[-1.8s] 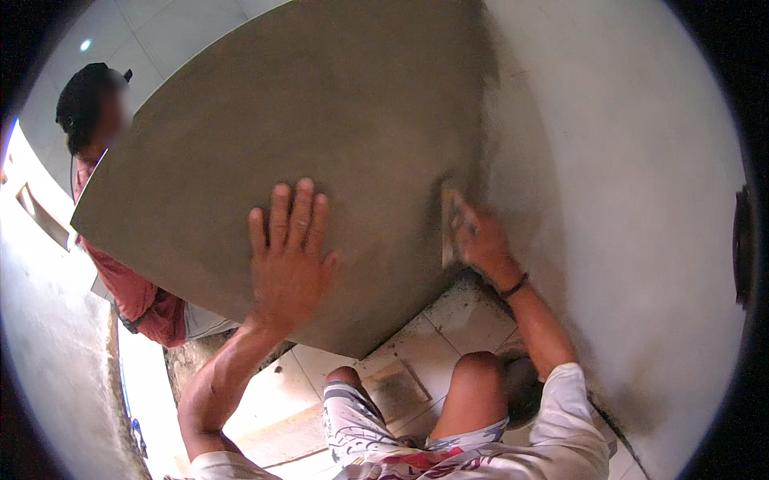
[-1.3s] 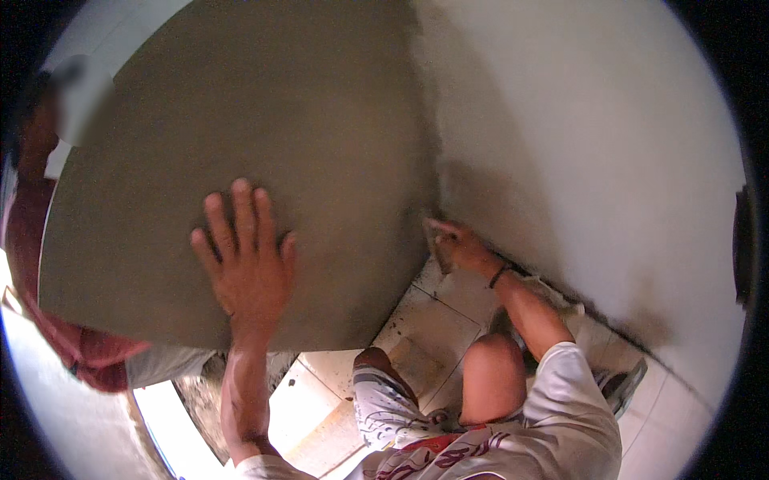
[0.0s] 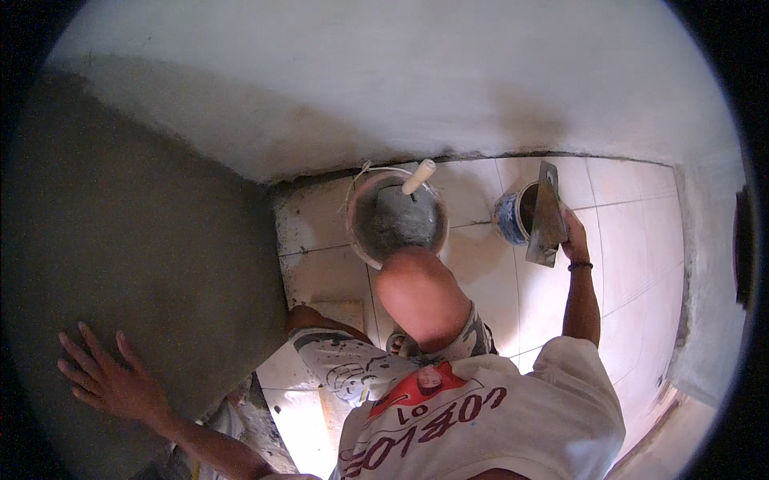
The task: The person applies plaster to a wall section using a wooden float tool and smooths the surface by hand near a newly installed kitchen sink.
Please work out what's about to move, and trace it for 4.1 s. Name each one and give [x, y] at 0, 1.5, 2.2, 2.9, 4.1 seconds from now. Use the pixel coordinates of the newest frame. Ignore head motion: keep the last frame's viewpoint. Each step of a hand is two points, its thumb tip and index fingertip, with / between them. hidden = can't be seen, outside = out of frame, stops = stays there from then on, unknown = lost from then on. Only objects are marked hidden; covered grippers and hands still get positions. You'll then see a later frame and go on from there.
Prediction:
long grey metal trowel: [546, 216] [391, 226] [391, 226] hidden hidden
small brown float with orange handle: hidden [535, 221] [548, 203] [104, 140] [124, 200]
left hand: [111, 333]/[77, 317] [106, 334]/[78, 319] [116, 307]/[87, 293] [107, 292]/[86, 284] [109, 312]/[86, 306]
right hand: [565, 211]/[556, 205] [532, 206]/[536, 199] [569, 202]/[566, 190] [107, 135]/[100, 115] [123, 199]/[107, 181]

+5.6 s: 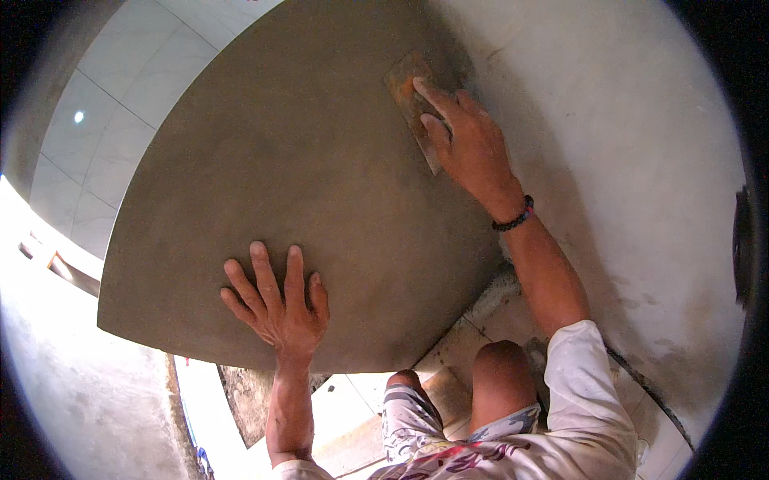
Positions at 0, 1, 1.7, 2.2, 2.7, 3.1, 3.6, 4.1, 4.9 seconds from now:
small brown float with orange handle: [417, 110] [425, 105] [472, 201] [418, 95] [397, 121] [412, 122] [433, 164] [459, 163] [441, 174]
right hand: [430, 122]/[422, 82] [436, 116]/[428, 76] [478, 197]/[481, 170] [424, 82]/[415, 49] [396, 100]/[381, 72] [412, 102]/[402, 65] [442, 157]/[440, 125] [468, 158]/[471, 124] [444, 175]/[445, 143]

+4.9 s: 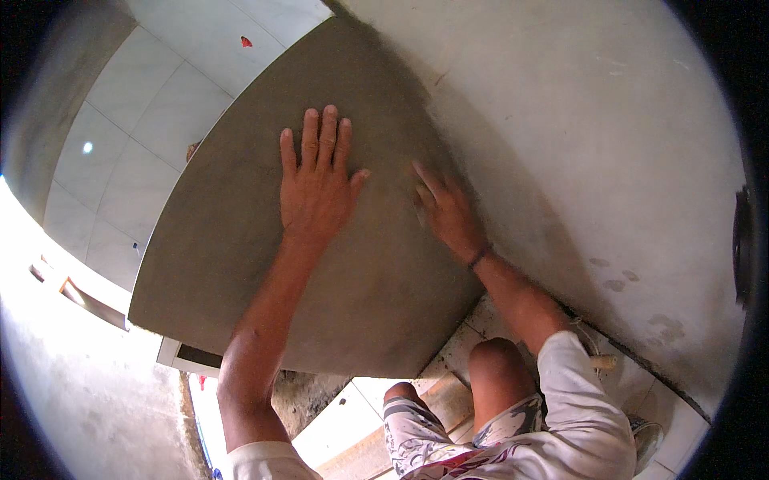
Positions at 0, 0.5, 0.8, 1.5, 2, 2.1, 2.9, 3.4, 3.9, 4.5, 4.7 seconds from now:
small brown float with orange handle: [418, 194] [445, 216] [361, 100] [338, 215] [280, 248] [237, 204] [426, 275] [446, 293] [459, 293] [446, 321] [435, 309]
left hand: [365, 173]/[347, 122] [388, 193]/[386, 143] [344, 230]/[329, 176] [325, 335]/[320, 301] [256, 318]/[226, 278] [257, 320]/[226, 277] [360, 333]/[369, 298] [381, 312]/[392, 275] [415, 281]/[429, 245] [448, 250]/[459, 221] [447, 248]/[457, 219]
right hand: [422, 195]/[419, 166] [449, 212]/[446, 190] [369, 97]/[358, 67] [352, 214]/[332, 187] [285, 247]/[266, 220] [212, 194]/[200, 160] [425, 272]/[427, 254] [447, 287]/[451, 275] [455, 293]/[460, 280] [456, 313]/[459, 306] [440, 307]/[441, 298]

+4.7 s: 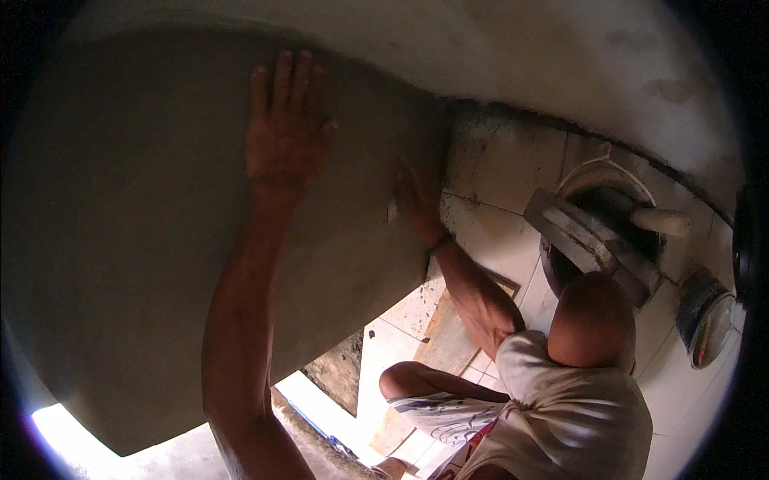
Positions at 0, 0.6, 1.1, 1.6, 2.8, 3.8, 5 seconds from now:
small brown float with orange handle: [398, 192] [430, 135] [361, 134] [401, 256] [392, 266] [369, 297] [222, 308]
left hand: [333, 118]/[318, 68] [333, 110]/[315, 61] [279, 96]/[254, 44] [307, 274]/[291, 235] [337, 365]/[307, 365] [366, 333]/[366, 315] [361, 336]/[346, 321]
right hand: [402, 186]/[397, 174] [430, 118]/[431, 104] [363, 122]/[359, 100] [398, 245]/[401, 229] [384, 262]/[384, 242] [368, 301]/[358, 291] [214, 313]/[189, 295]

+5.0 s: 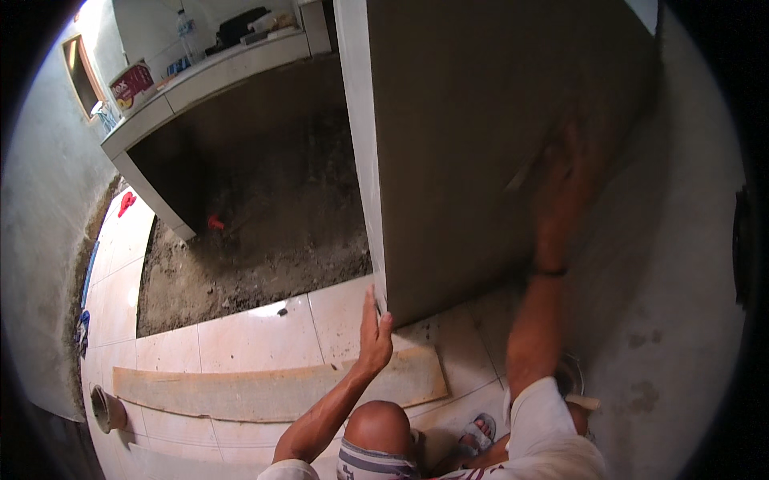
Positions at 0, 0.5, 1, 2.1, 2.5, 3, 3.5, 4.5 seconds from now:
small brown float with orange handle: [541, 158] [432, 241] [432, 260] [546, 164] [603, 56] [576, 124] [515, 125] [532, 235]
left hand: [387, 314]/[369, 286] [383, 285]/[321, 214] [412, 280]/[371, 217] [483, 134]/[512, 67] [502, 94]/[513, 3] [491, 108]/[495, 12] [457, 40]/outside [486, 121]/[531, 64]
right hand: [538, 149]/[553, 123] [437, 243]/[443, 211] [440, 255]/[445, 231] [560, 149]/[567, 133] [610, 48]/[617, 23] [580, 122]/[588, 92] [535, 143]/[529, 104] [535, 230]/[548, 218]

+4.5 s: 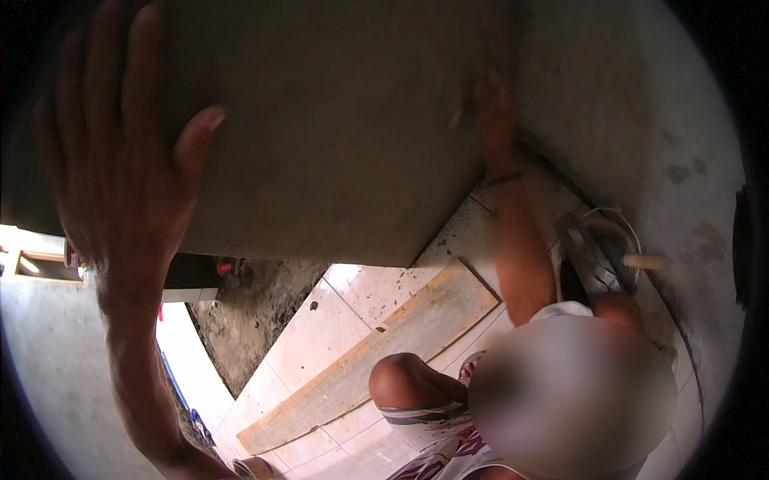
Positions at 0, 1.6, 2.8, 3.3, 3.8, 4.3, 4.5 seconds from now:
small brown float with orange handle: [469, 98] [427, 228] [428, 240] [384, 251] [437, 210] [517, 180] [526, 177]
left hand: [196, 100]/[158, 10] [132, 172]/[78, 132] unknown
right hand: [468, 92]/[474, 69] [438, 212]/[439, 205] [429, 230]/[435, 215] [388, 244]/[402, 223] [445, 190]/[445, 175] [519, 169]/[536, 139] [538, 164]/[538, 150]

